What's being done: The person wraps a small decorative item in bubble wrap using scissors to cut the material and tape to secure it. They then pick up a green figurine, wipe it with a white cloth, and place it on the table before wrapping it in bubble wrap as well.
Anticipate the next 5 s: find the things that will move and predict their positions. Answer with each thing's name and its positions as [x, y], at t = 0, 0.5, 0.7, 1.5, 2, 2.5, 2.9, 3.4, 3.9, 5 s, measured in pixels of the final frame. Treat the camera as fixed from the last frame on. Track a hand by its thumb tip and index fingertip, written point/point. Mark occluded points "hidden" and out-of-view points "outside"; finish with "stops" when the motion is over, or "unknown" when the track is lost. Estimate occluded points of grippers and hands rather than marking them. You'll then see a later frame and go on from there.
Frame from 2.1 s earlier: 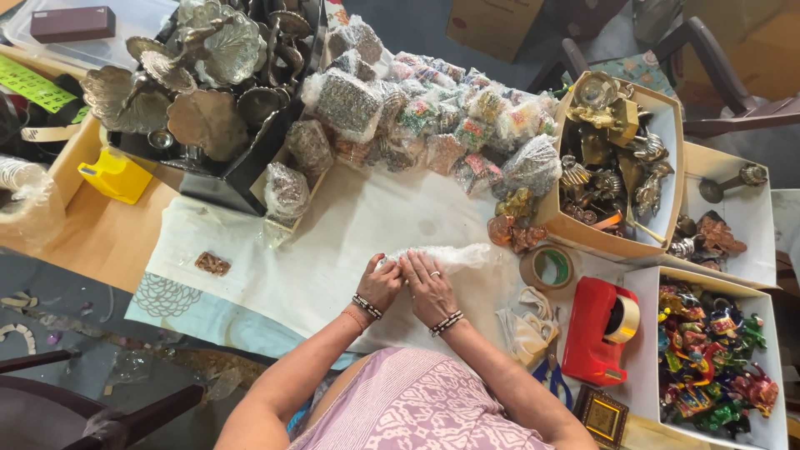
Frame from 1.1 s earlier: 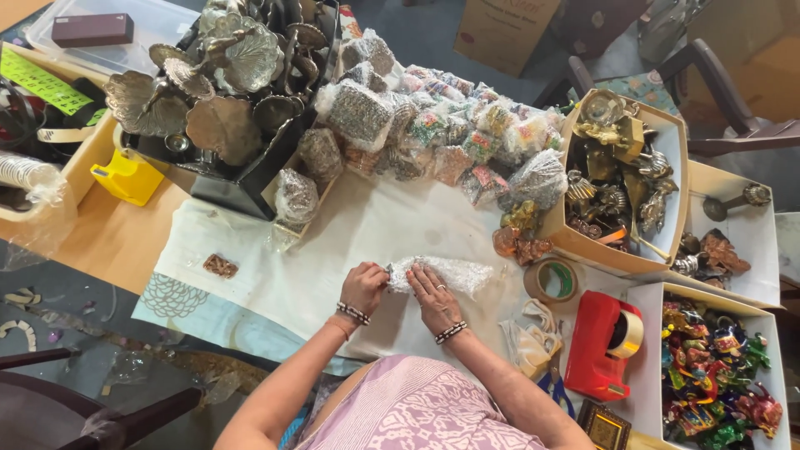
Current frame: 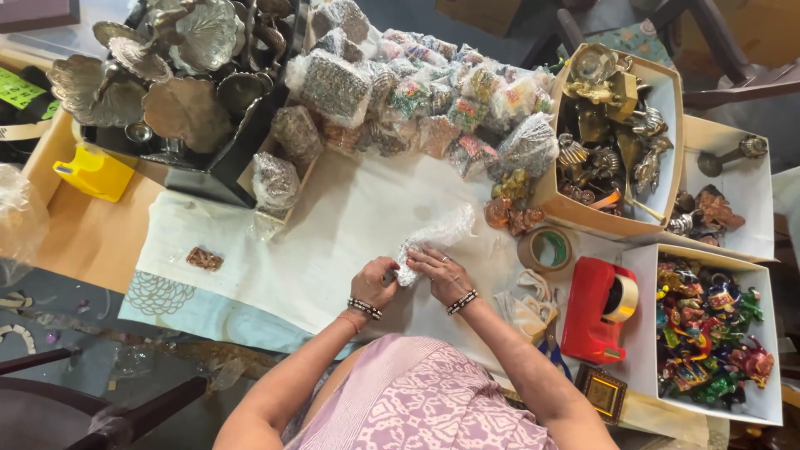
small bubble-wrapped ornament: [432, 240] [437, 240] [438, 240] [430, 233] [437, 236] [431, 264] [417, 261] stops
left hand: [398, 278]/[396, 267] [399, 280]/[398, 271] [397, 272]/[398, 270] [403, 276]/[403, 271] [436, 235]/[429, 212] [415, 260]/[424, 255] [409, 296]/[410, 280] [402, 285]/[411, 267] [398, 285]/[406, 276] [402, 286]/[406, 279]
right hand: [431, 270]/[407, 262] [436, 273]/[410, 264] [436, 272]/[412, 263] [405, 277]/[409, 270] [407, 276]/[411, 266] [409, 280]/[415, 275] [408, 273]/[434, 261] [401, 297]/[416, 281] [418, 286]/[418, 283] [415, 288]/[416, 275]

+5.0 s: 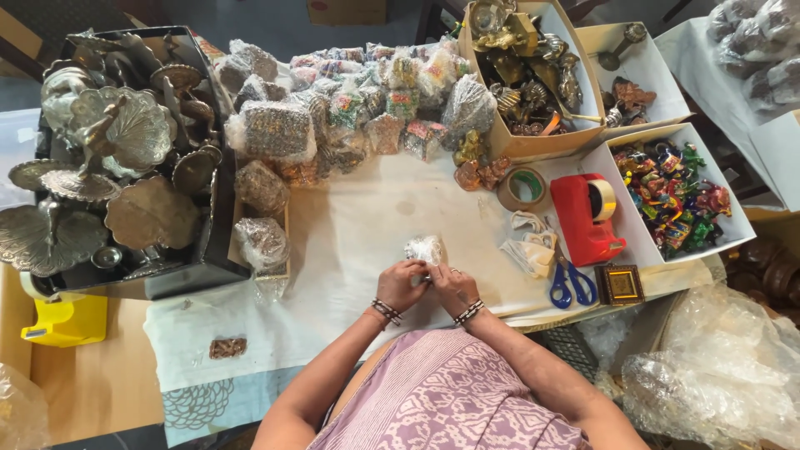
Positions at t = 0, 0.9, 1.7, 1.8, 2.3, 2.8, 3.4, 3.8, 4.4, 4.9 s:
small bubble-wrapped ornament: [424, 251] [419, 237] [414, 251] [416, 248] [374, 169] [347, 131] [344, 126] [341, 126] [336, 134] [336, 134]
left hand: [425, 279]/[425, 271] [426, 263]/[429, 256] [415, 268]/[413, 260] [415, 266]/[413, 259] [370, 192]/[369, 183] [343, 140]/[347, 143] [346, 151]/[335, 165] [340, 144]/[343, 151] [352, 153]/[345, 163] [392, 234]/[378, 208]
right hand: [435, 275]/[431, 263] [433, 257]/[430, 248] [440, 254]/[431, 257] [442, 251]/[431, 256] [454, 258]/[457, 232] [453, 254]/[457, 226] stops

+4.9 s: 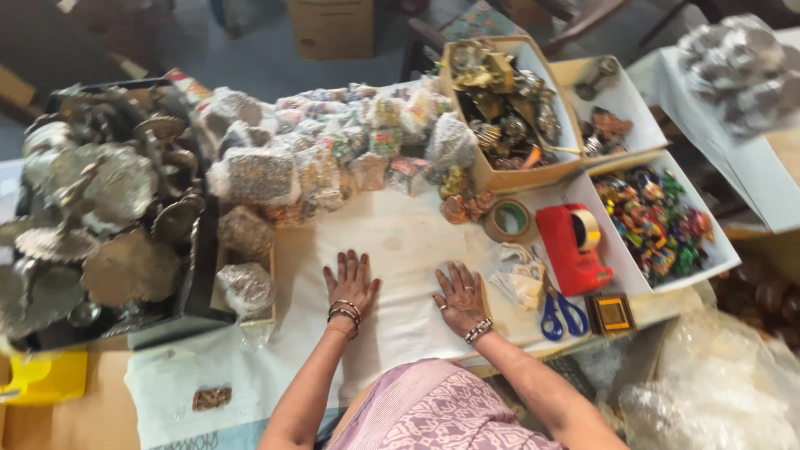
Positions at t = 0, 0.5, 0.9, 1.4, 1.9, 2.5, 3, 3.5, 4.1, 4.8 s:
green figurine: hidden hidden hidden hidden hidden hidden hidden [700, 211] [657, 219] [474, 270]
left hand: [378, 279]/[364, 253] [377, 283]/[363, 256] [381, 291]/[361, 270] [443, 299]/[421, 277] [443, 300]/[423, 279] [446, 300]/[426, 280] [446, 299]/[426, 280] [445, 300]/[425, 280] [447, 297]/[427, 278] [443, 319]/[429, 287]
right hand: [436, 296]/[439, 268] [437, 305]/[439, 276] [477, 344]/[468, 319] [666, 225]/[661, 223] [649, 227]/[661, 204] [703, 217]/[703, 200] [679, 212]/[688, 201] [697, 209]/[703, 205] [672, 217]/[672, 214] [525, 304]/[521, 278]

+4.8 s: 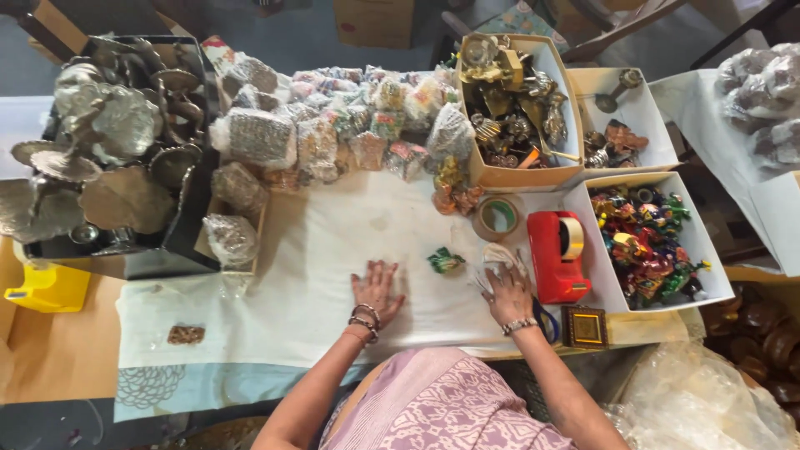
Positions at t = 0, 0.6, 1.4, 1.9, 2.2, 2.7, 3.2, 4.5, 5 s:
green figurine: [444, 261] [444, 261] [431, 261] [393, 287] [391, 283] hidden hidden [400, 287] [395, 285]
white cloth: [498, 265] [488, 277] [489, 281] [490, 285] [483, 284] [377, 265] [388, 262] [417, 264] [426, 255]
left hand: [402, 296]/[394, 263] [426, 272]/[434, 258] [427, 273]/[435, 250] [382, 301]/[392, 270] [385, 300]/[385, 270] [385, 281]/[381, 295] [380, 273]/[384, 279] [403, 301]/[399, 279] [402, 300]/[397, 261]
right hand: [486, 296]/[486, 270] [465, 305]/[471, 277] [469, 305]/[471, 280] [466, 304]/[472, 284] [469, 303]/[471, 286] [366, 280]/[373, 262] [381, 267]/[386, 262] [405, 270]/[412, 268] [413, 257]/[417, 266]

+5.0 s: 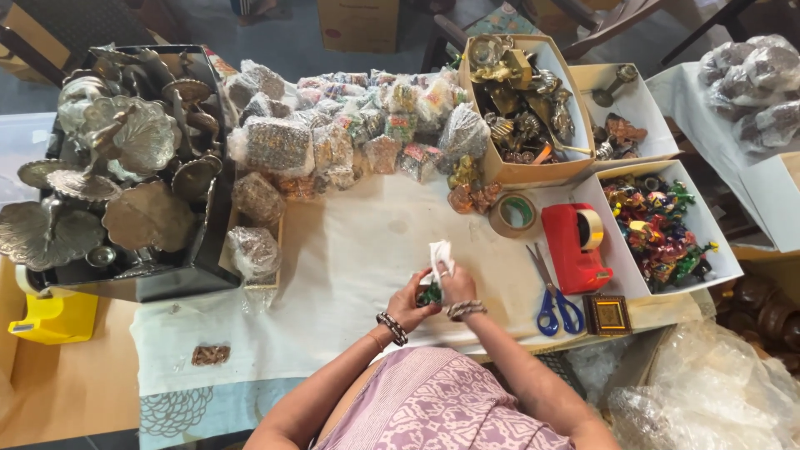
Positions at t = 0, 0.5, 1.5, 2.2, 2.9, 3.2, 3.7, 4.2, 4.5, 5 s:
green figurine: [429, 294] [418, 272] [434, 288] [425, 286] [427, 285] [423, 281] [426, 265] [402, 263] [408, 265] [420, 268]
white cloth: [440, 260] [431, 252] [458, 262] [426, 257] [432, 251] [454, 265] [443, 268] [463, 252] [418, 266] [450, 265]
left hand: [440, 309]/[430, 269] [434, 283]/[431, 260] [445, 299]/[439, 266] [425, 276]/[436, 280] [429, 277]/[440, 273] [419, 270]/[426, 264] [422, 269]/[419, 256] [414, 262]/[402, 256] [420, 265]/[433, 267] [410, 256]/[418, 248]
right hand: [440, 263]/[442, 272] [436, 259]/[437, 254] [444, 266]/[443, 274] [431, 259]/[430, 258] [434, 256]/[429, 255] [452, 256]/[442, 259] [434, 271]/[427, 268] [443, 260]/[452, 248] [427, 267]/[433, 256] [455, 254]/[443, 257]

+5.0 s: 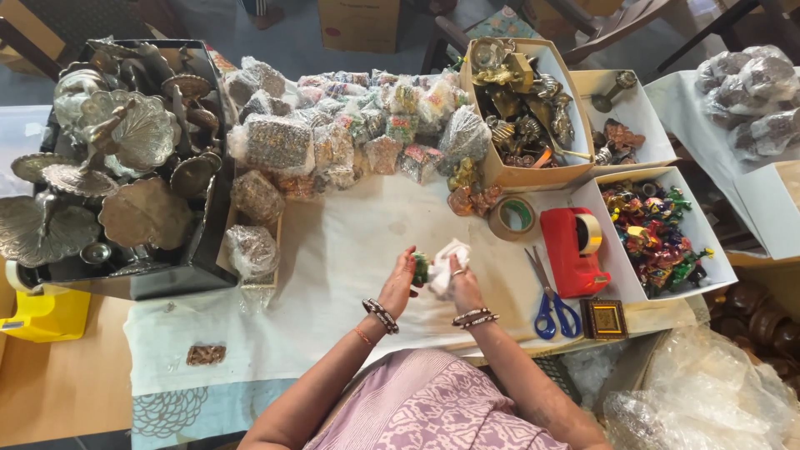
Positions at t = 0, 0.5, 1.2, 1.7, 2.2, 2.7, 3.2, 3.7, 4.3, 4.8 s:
white cloth: [449, 266] [441, 267] [415, 265] [443, 269] [437, 279] [430, 262] [457, 262] [441, 273] [447, 246] [456, 253]
left hand: [409, 257]/[417, 249] [409, 266]/[399, 252] [423, 274]/[428, 274] [419, 265]/[418, 250] [423, 269]/[429, 261] [426, 285]/[425, 276] [427, 278]/[422, 266] [417, 272]/[406, 251] [413, 270]/[412, 262] [420, 271]/[423, 268]
right hand: [454, 256]/[442, 258] [431, 273]/[426, 264] [425, 265]/[434, 257] [438, 263]/[428, 264] [434, 273]/[428, 274] [424, 276]/[434, 265] [461, 251]/[445, 260] [436, 266]/[429, 267] [426, 269]/[432, 249] [457, 247]/[443, 253]

